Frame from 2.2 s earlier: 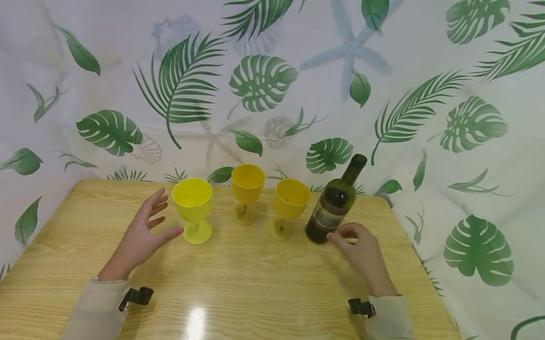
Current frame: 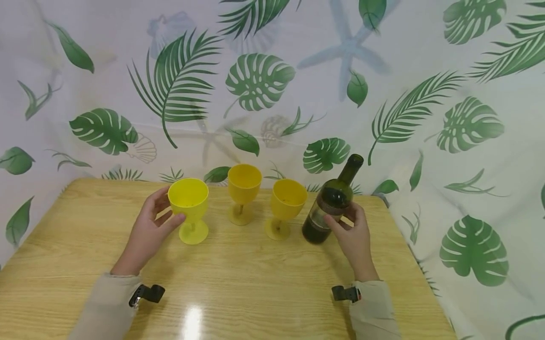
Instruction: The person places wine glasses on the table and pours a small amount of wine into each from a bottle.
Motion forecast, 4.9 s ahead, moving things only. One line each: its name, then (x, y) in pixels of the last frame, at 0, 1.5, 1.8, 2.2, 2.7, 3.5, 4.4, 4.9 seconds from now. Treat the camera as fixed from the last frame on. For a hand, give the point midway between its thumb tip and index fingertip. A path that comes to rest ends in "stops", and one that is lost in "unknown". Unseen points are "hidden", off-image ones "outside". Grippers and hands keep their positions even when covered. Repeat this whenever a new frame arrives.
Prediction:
bright yellow plastic goblet: (190, 208) (205, 221) (215, 230) (231, 244) (236, 247) stops
dark green wine bottle: (330, 203) (330, 202) (330, 203) (331, 203) (330, 205) (330, 207) (326, 214) (322, 220)
left hand: (194, 197) (215, 209) (226, 217) (241, 228) (248, 228) stops
right hand: (338, 205) (334, 205) (335, 205) (335, 206) (336, 204) (335, 205) (332, 211) (327, 217)

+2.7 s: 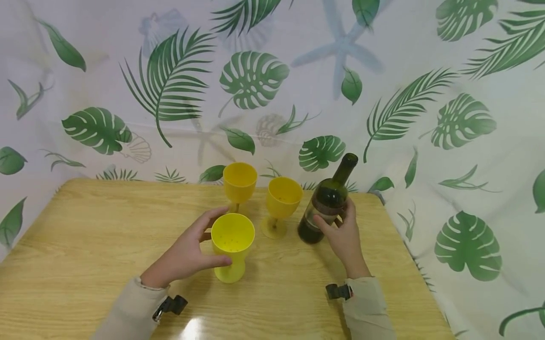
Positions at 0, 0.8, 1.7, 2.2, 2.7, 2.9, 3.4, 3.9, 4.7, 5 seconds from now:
dark green wine bottle: (326, 203) (326, 205) (322, 212) (318, 218) (316, 219) (316, 220) (315, 220) (312, 225) stops
right hand: (332, 202) (331, 203) (328, 209) (323, 215) (322, 216) (322, 216) (322, 216) (318, 221) stops

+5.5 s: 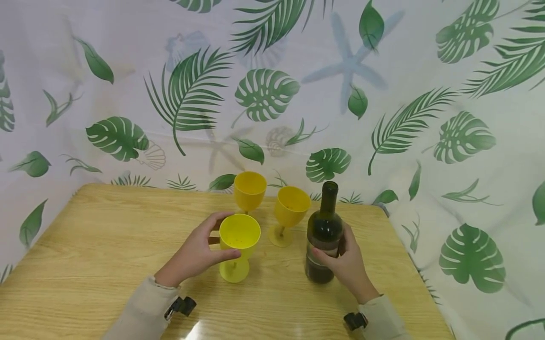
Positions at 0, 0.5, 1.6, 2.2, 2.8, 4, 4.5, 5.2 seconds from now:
dark green wine bottle: (324, 236) (325, 238) (313, 244) (304, 247) (303, 247) (302, 244) stops
right hand: (326, 228) (326, 228) (315, 237) (307, 239) stops

